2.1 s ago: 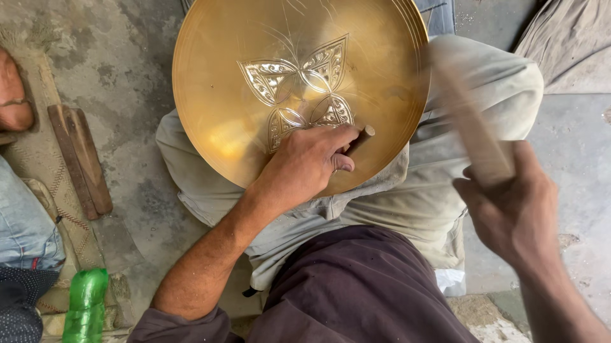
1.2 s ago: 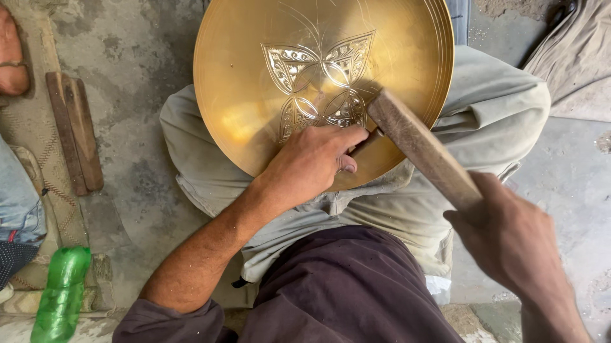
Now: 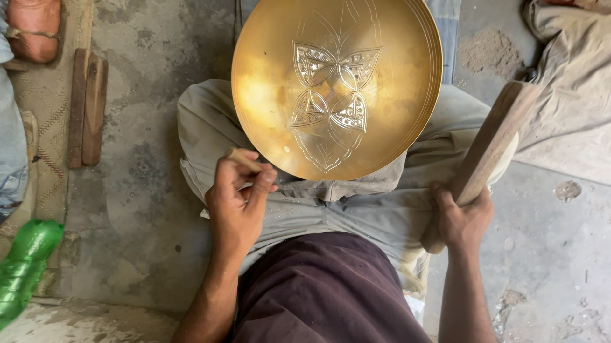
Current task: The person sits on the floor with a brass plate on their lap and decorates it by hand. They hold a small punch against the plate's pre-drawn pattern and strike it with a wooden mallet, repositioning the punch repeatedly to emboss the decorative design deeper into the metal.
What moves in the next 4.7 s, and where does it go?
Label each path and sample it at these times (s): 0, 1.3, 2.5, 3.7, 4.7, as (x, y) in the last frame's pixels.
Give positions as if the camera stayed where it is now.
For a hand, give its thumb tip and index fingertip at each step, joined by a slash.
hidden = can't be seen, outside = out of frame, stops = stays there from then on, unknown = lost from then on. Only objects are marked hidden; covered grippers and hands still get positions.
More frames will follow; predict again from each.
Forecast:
small metal punch: (248, 164) (372, 72) (352, 108) (345, 160) (354, 175)
long squared wooden mallet stick: (480, 162) (461, 48) (420, 84) (389, 139) (369, 155)
left hand: (271, 172)/(256, 157) (380, 85)/(373, 62) (365, 116)/(352, 102) (360, 164)/(349, 163) (369, 176)/(358, 171)
right hand: (440, 187)/(457, 184) (486, 43)/(485, 30) (469, 93)/(456, 74) (441, 150)/(426, 132) (442, 162)/(434, 149)

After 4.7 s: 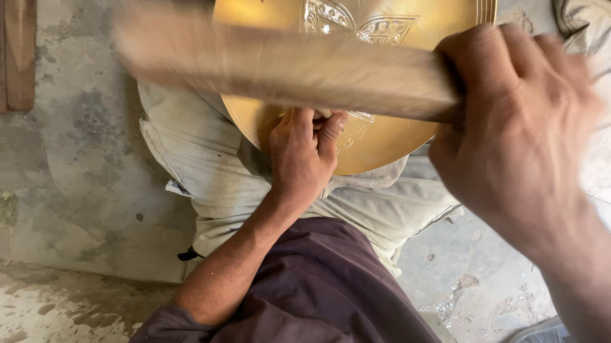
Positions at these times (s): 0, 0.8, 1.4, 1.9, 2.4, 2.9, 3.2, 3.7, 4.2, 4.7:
small metal punch: (324, 113) (332, 133) (324, 39) (339, 65) (325, 62) (322, 72) (320, 73) (320, 76) (327, 77) (326, 86)
long squared wooden mallet stick: (353, 78) (417, 104) (529, 111) (522, 101) (450, 78) (445, 94) (406, 72) (443, 101) (453, 109) (447, 118)
left hand: (347, 116)/(331, 107) (356, 129)/(342, 120) (335, 62)/(323, 25) (344, 89)/(345, 51) (332, 88)/(326, 57) (323, 91)/(324, 62) (321, 93)/(322, 63) (317, 91)/(325, 68) (322, 94)/(329, 69) (320, 100)/(330, 75)
right hand: (474, 100)/(469, 74) (472, 94)/(469, 88) (448, 178)/(474, 171) (454, 122)/(500, 104) (430, 110)/(455, 93) (419, 116)/(453, 105) (408, 119)/(437, 91) (401, 131)/(436, 125) (399, 135)/(432, 126) (391, 138)/(424, 129)

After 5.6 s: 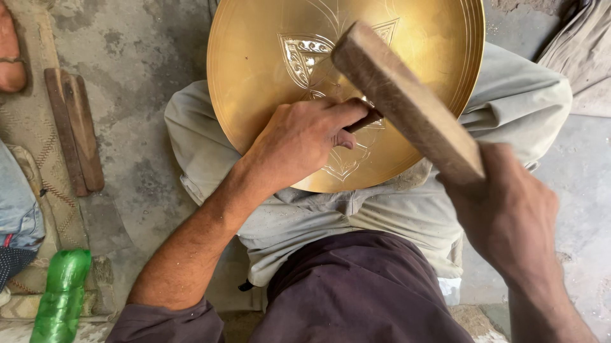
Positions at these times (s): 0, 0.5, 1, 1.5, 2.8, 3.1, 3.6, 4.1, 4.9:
small metal punch: (363, 121) (367, 124) (374, 131) (329, 95) (348, 110) (346, 124) (348, 126) (354, 136) (364, 150)
long squared wooden mallet stick: (425, 119) (430, 124) (446, 124) (553, 98) (434, 45) (426, 70) (390, 72) (437, 94) (361, 113)
left hand: (355, 134)/(369, 109) (354, 136)/(376, 113) (354, 139)/(373, 126) (352, 107)/(333, 101) (372, 115)/(349, 113) (370, 122)/(352, 127) (375, 128)/(355, 130) (374, 131)/(355, 136) (386, 142)/(371, 139)
right hand: (443, 180)/(469, 164) (437, 190)/(468, 171) (430, 196)/(468, 175) (478, 175)/(514, 160) (527, 49)/(503, 21) (516, 59)/(501, 36) (516, 61)/(508, 58) (511, 73)/(497, 68) (494, 98)/(485, 85)

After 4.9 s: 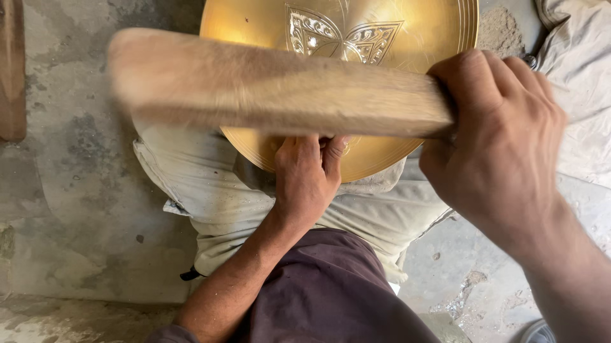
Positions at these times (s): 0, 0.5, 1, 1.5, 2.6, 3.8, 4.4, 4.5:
small metal punch: (325, 141) (331, 89) (346, 107) (347, 111) (343, 129) (336, 145) (166, 160) (169, 172)
long squared wooden mallet stick: (329, 97) (497, 105) (420, 106) (432, 113) (444, 147) (390, 161) (516, 207) (481, 213)
left hand: (348, 137)/(334, 131) (342, 111)/(332, 81) (346, 121)/(351, 96) (337, 128)/(347, 104) (330, 140)/(340, 121) (322, 152)/(338, 141) (197, 164)/(184, 154) (200, 172)/(187, 165)
right hand: (456, 106)/(452, 91) (450, 146)/(492, 129) (443, 145)/(474, 125) (432, 163)/(469, 143) (396, 190)/(430, 179) (383, 220)/(415, 209) (460, 208)/(480, 211) (446, 206)/(457, 207)

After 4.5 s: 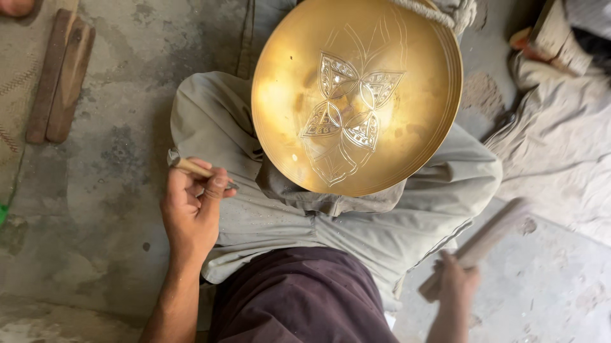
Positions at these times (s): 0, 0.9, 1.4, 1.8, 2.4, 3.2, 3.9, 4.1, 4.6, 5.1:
small metal punch: (197, 169) (246, 184) (293, 167) (384, 158) (387, 173) (380, 182) (375, 181) (374, 180) (367, 181) (362, 177)
long squared wooden mallet stick: (477, 248) hidden hidden (438, 284) stops
rounded wooden mallet stick: hidden hidden hidden (533, 265) (460, 196) (450, 218) (487, 188) (480, 190) (443, 193) (465, 156)
left hand: (224, 173)/(212, 165) (267, 191)/(258, 182) (310, 176)/(301, 164) (384, 177)/(390, 152) (377, 179)/(394, 164) (373, 194)/(387, 174) (370, 195)/(378, 175) (369, 194)/(376, 176) (362, 188)/(368, 177) (363, 194)/(360, 173)
right hand: (443, 239)/(454, 242) (407, 241)/(442, 216) (407, 244)/(436, 224) (491, 248)/(512, 254) (449, 225)/(464, 199) (455, 224)/(452, 210) (452, 215)/(475, 200) (449, 221)/(467, 203) (455, 211)/(453, 192) (455, 195)/(466, 177)

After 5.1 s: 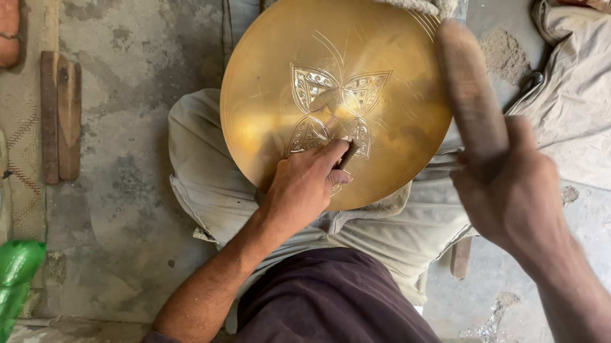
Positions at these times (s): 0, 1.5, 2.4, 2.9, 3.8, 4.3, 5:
small metal punch: (347, 155) (307, 160) (300, 169) (307, 167) (315, 173) (320, 176) (323, 177)
rounded wooden mallet stick: (477, 110) (393, 96) (389, 126) (392, 122) (413, 137) (417, 138) (421, 142)
left hand: (350, 176)/(344, 151) (324, 166)/(305, 159) (323, 173)/(303, 172) (330, 176)/(307, 171) (332, 183)/(311, 177) (335, 186)/(315, 179) (339, 190)/(318, 177)
right hand: (467, 163)/(482, 137) (437, 117)/(427, 60) (439, 115)/(416, 96) (440, 109)/(419, 88) (444, 130)/(425, 113) (441, 127)/(423, 112) (445, 130)/(435, 106)

